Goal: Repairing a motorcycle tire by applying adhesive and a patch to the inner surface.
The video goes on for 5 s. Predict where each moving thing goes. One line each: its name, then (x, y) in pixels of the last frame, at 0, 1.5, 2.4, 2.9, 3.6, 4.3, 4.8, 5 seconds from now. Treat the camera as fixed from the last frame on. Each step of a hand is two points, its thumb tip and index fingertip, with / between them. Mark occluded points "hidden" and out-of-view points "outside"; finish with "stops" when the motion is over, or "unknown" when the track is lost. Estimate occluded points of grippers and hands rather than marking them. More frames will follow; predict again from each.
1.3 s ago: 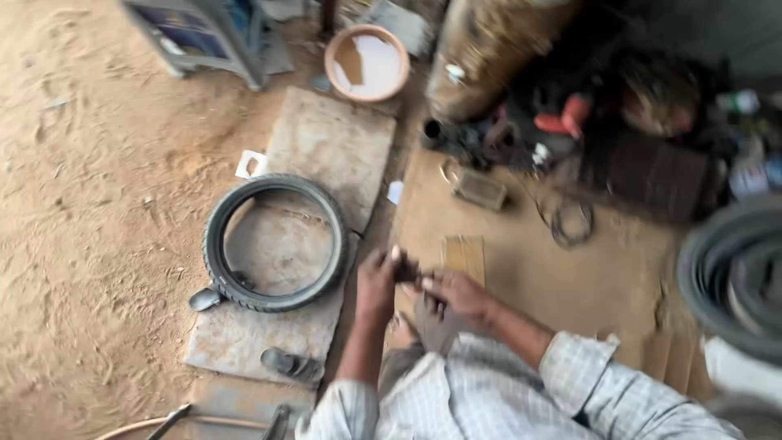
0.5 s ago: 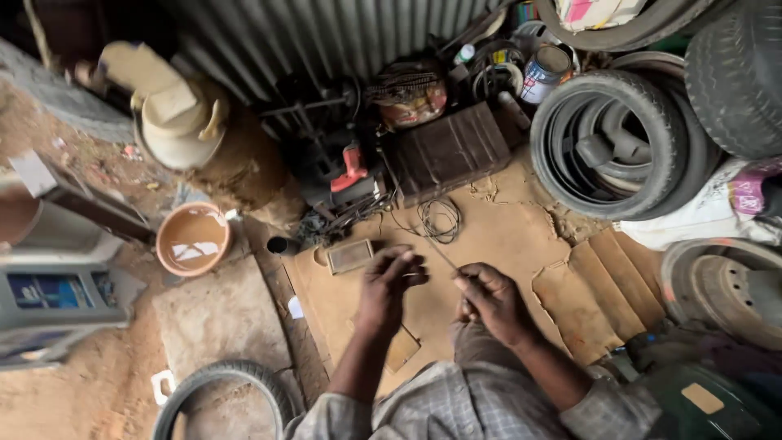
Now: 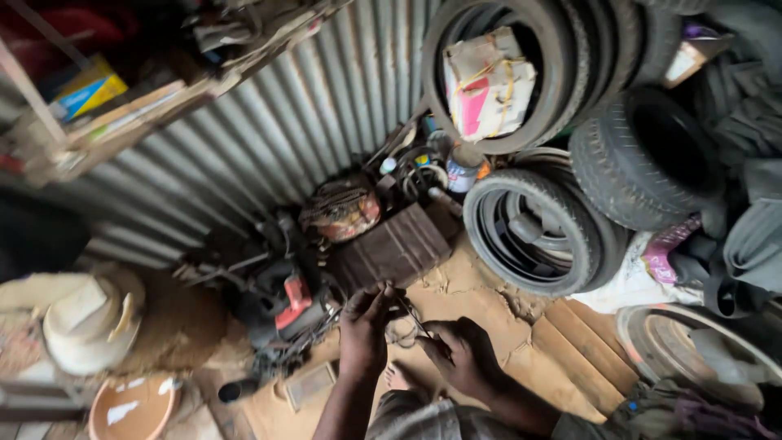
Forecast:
wooden-handled metal loop scraper: hidden outside outside (466, 68) (397, 334) outside outside outside
thin metal awl: (412, 317) outside outside (422, 48) (387, 409) outside outside outside
left hand: (387, 291)/(390, 288) outside outside (430, 62)/(426, 59) (385, 392)/(396, 383) outside outside outside
right hand: (423, 343)/(427, 328) outside outside (468, 72)/(468, 80) (428, 331)/(417, 332) outside outside outside

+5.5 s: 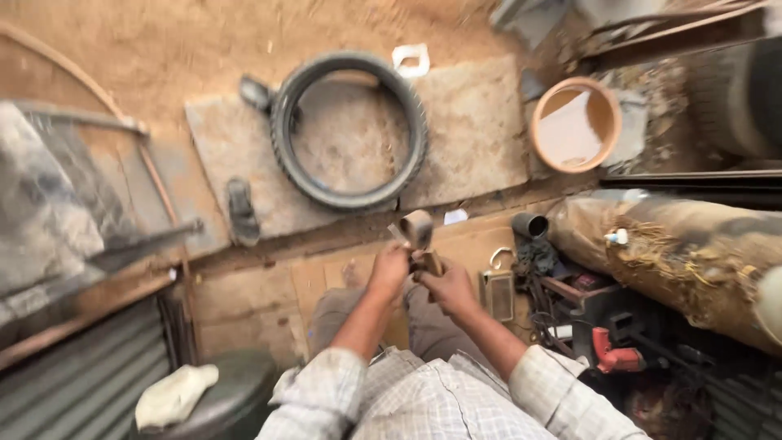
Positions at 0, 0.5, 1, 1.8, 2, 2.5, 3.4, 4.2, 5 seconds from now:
black motorcycle tire: (348, 131) (348, 131) (348, 131) (348, 131) (348, 131) (348, 131) (348, 131) (348, 131) (407, 143)
wooden-handled metal loop scraper: (424, 246) (430, 227) (437, 187) (388, 213) (380, 213) (510, 323) (448, 202) (427, 197) (549, 176)
thin metal awl: (397, 237) (405, 229) (442, 236) (509, 248) (501, 276) (488, 318) hidden hidden hidden
left hand: (407, 245)/(414, 246) (400, 216)/(405, 223) (419, 179)/(426, 183) (385, 218)/(398, 217) (383, 217)/(390, 215) (511, 339)/(512, 334) (388, 210)/(387, 196) (317, 168)/(285, 168) (332, 188)/(303, 183)
right hand: (417, 274)/(416, 265) (419, 242)/(419, 243) (427, 208)/(428, 210) (528, 243)/(517, 242) (535, 288)/(539, 284) (484, 325)/(482, 323) (436, 233)/(441, 224) (424, 212)/(433, 213) (530, 171)/(532, 171)

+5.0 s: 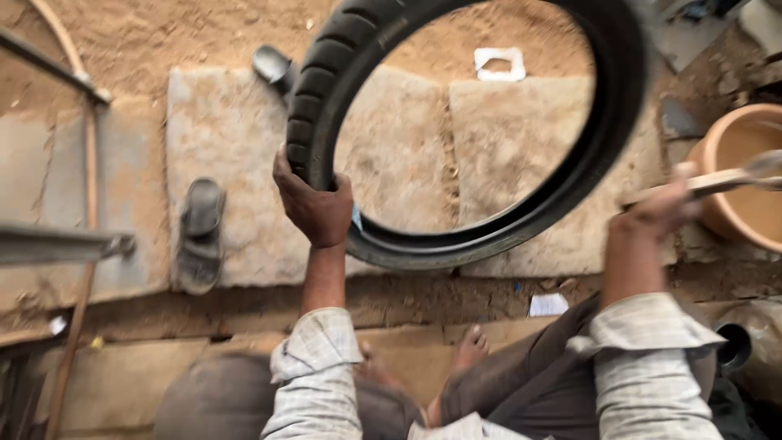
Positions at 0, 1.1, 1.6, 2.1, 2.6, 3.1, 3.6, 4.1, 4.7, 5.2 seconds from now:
black motorcycle tire: (467, 112) (408, 188) (428, 213) (438, 187) (457, 185) (455, 183) (452, 178) (457, 180) (444, 167) (435, 162)
wooden-handled metal loop scraper: (721, 181) (671, 134) (392, 265) (396, 272) (373, 268) (371, 273) (369, 270) (374, 273) (371, 271) (371, 267)
left hand: (331, 174)/(278, 148) (195, 134)/(208, 119) (347, 236)/(255, 155) (293, 258)/(240, 272) (291, 272)/(256, 278) (305, 275)/(271, 281) stops
right hand: (690, 166)/(682, 173) (634, 141)/(642, 131) (405, 285)/(414, 268) (405, 283)/(416, 269) (387, 279)/(387, 264) (378, 278)/(382, 265) (379, 278)/(384, 266) (386, 283)/(389, 272) (377, 276)/(380, 262) (375, 276)/(380, 262)

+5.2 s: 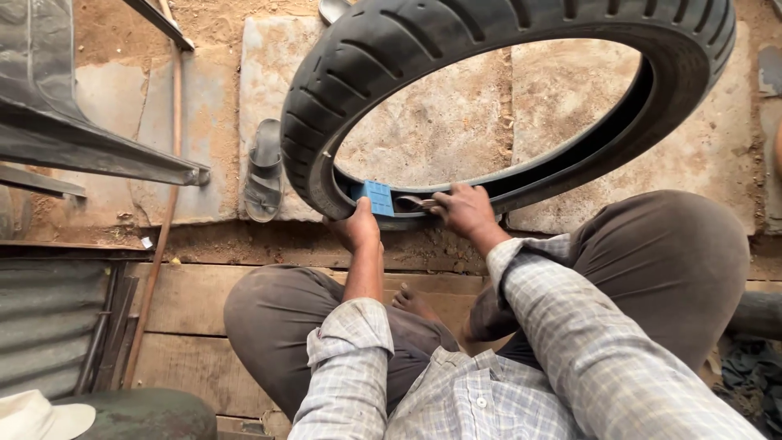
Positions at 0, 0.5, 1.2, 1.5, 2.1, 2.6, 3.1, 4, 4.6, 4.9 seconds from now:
black motorcycle tire: (503, 100) (507, 105) (505, 106) (500, 91) (504, 91) (518, 96) (524, 98) (533, 105) (531, 111) (527, 100)
left hand: (364, 201)/(334, 206) (366, 203)/(332, 210) (365, 203)/(333, 210) (364, 194)/(355, 201) (368, 186)/(332, 194) (370, 185)/(333, 191) (369, 187)/(332, 192) (371, 188)/(335, 189) (372, 192)/(339, 195) (364, 197)/(331, 203)
right hand: (429, 212)/(435, 201) (432, 210)/(435, 199) (440, 208)/(448, 205) (438, 204)/(443, 195) (435, 197)/(442, 190) (434, 199)/(439, 191) (436, 199)/(441, 189) (431, 199)/(438, 191) (438, 204)/(443, 195) (441, 208)/(447, 200)

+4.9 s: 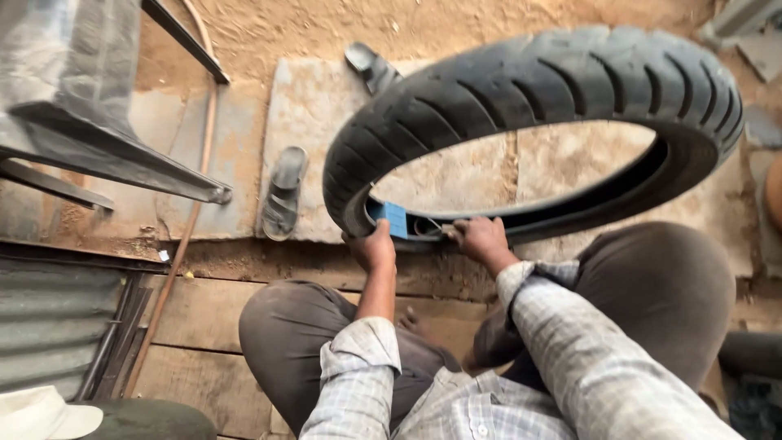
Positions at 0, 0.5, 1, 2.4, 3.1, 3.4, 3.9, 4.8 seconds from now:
black motorcycle tire: (530, 139) (529, 148) (526, 155) (540, 146) (540, 146) (541, 150) (539, 144) (534, 143)
wooden-handled metal loop scraper: (444, 229) (435, 234) (431, 234) (428, 231) (435, 227) (437, 230) stops
right hand: (451, 234)/(456, 228) (443, 239)/(447, 232) (440, 238)/(443, 228) (435, 238)/(438, 228) (442, 234)/(446, 225) (444, 235)/(449, 228) (452, 239)/(457, 228) (445, 241)/(448, 232)

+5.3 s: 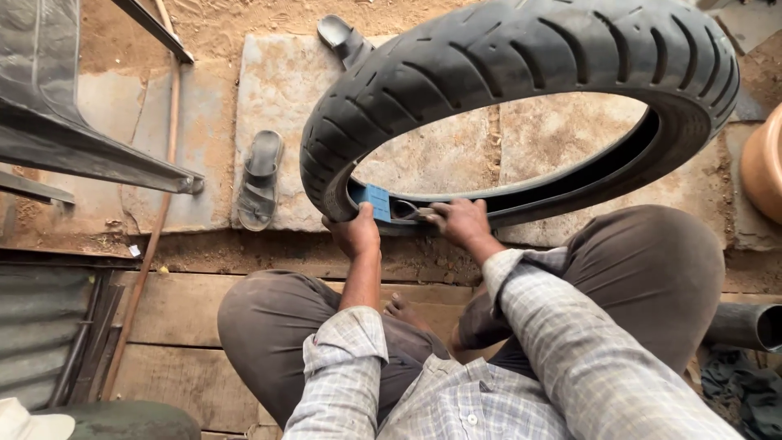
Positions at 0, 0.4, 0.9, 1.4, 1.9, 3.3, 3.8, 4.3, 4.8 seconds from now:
black motorcycle tire: (516, 116) (512, 117) (522, 115) (524, 117) (524, 115) (533, 111) (536, 114) (540, 114) (542, 126)
wooden-handled metal loop scraper: (419, 211) (434, 214) (429, 214) (429, 213) (422, 210) (443, 200) (433, 200) (429, 197) (424, 202)
left hand: (365, 204)/(330, 209) (364, 205)/(331, 210) (368, 205)/(332, 209) (367, 204)/(332, 210) (368, 204)/(331, 208) (372, 187)/(341, 190) (375, 187)/(342, 188) stops
right hand: (428, 217)/(432, 207) (440, 218)/(446, 211) (437, 218)/(442, 211) (436, 218)/(440, 209) (428, 216)/(433, 210) (447, 206)/(456, 196) (440, 206)/(447, 195) (435, 204)/(442, 192) (432, 208)/(438, 195)

